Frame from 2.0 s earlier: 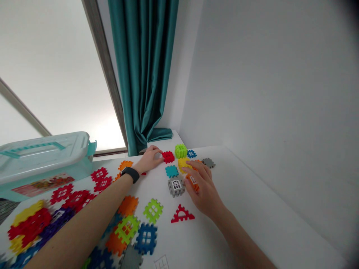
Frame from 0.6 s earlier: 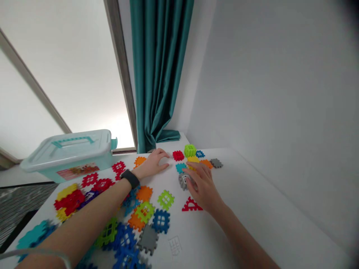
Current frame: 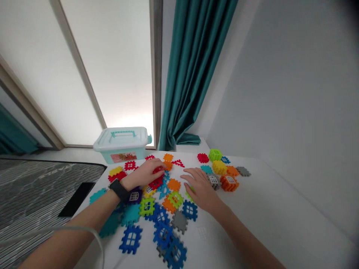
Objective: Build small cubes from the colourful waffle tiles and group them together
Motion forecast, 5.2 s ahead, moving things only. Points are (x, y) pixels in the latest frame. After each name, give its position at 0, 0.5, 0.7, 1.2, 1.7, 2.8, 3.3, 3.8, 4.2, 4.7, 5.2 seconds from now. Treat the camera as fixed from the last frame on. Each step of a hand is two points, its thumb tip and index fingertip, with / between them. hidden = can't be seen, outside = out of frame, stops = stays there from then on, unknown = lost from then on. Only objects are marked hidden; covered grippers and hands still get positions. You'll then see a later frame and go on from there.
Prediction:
purple tile with white window: hidden hidden hidden (135, 183) (133, 178) (163, 190) (163, 189) (160, 186) stops
purple tile with white window: hidden hidden hidden hidden hidden (152, 184) (151, 191) stops
left hand: (165, 172)/(167, 172) (140, 176)/(144, 177) (134, 179)/(138, 176) (137, 188)/(140, 178) (137, 178)/(139, 175) (152, 183)/(157, 178) (160, 197)/(160, 182) (156, 192)/(156, 178) (157, 194)/(156, 178) (151, 190)/(155, 179) (150, 187)/(153, 178)
right hand: (187, 183)/(180, 179) (162, 187)/(155, 185) (164, 192)/(157, 191) (164, 196)/(157, 196) (164, 195)/(157, 195) (167, 187)/(164, 182) (167, 185)/(166, 182) (165, 194)/(161, 178) (166, 194)/(164, 174) (167, 195)/(164, 175) (170, 192)/(167, 181)

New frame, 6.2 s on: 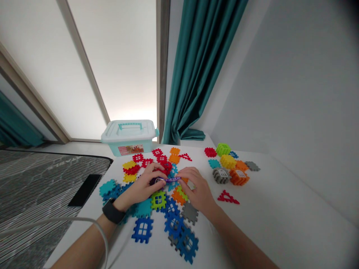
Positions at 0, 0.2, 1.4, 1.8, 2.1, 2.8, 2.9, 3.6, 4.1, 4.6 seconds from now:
purple tile with white window: (173, 179) (171, 180) (171, 181) (170, 176) (171, 178) (176, 180) (181, 180) (241, 195) (254, 191) (250, 182)
left hand: (164, 181)/(167, 182) (165, 177)/(164, 183) (168, 183)/(168, 182) (167, 184)/(165, 170) (167, 185)/(165, 170) (176, 190)/(172, 174) (180, 191)/(176, 175) (222, 195)/(223, 190) (216, 193)/(215, 195) (215, 193)/(214, 195)
right hand: (179, 180)/(175, 179) (177, 179)/(174, 178) (178, 183)/(172, 183) (176, 186)/(171, 173) (175, 186)/(173, 168) (180, 187)/(177, 175) (184, 188)/(181, 176) (247, 207)/(245, 196) (262, 200)/(256, 192) (256, 189)/(251, 183)

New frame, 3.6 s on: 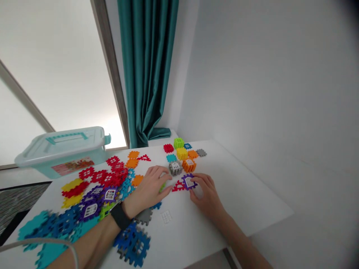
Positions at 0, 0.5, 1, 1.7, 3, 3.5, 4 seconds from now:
purple tile with white window: (189, 182) (203, 173) (201, 167) stops
left hand: (171, 187)/(171, 182) (168, 187)/(168, 188) (167, 187)/(168, 189) (168, 187)/(167, 189) (160, 183)/(160, 185) (122, 188)/(124, 190) (92, 191)/(97, 190)
right hand: (193, 191)/(190, 182) (207, 180)/(203, 174) (204, 172)/(201, 168) (202, 170)/(199, 167) (199, 172)/(193, 169) (154, 183)/(149, 184) (126, 196)/(121, 195)

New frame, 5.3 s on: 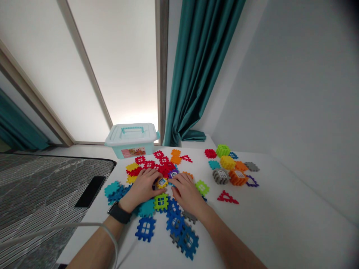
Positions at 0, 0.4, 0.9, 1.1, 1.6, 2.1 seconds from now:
yellow tile with white window: (162, 182) (164, 180) (163, 178) (161, 176) (165, 179) (172, 182)
left hand: (164, 191)/(162, 180) (163, 186)/(160, 183) (159, 181)/(159, 181) (158, 177)/(158, 178) (158, 175)/(160, 175) (166, 184)/(167, 181)
right hand: (174, 188)/(167, 184) (175, 186)/(169, 182) (175, 185)/(169, 180) (175, 184)/(169, 180) (172, 185)/(170, 181) (175, 180)/(176, 186)

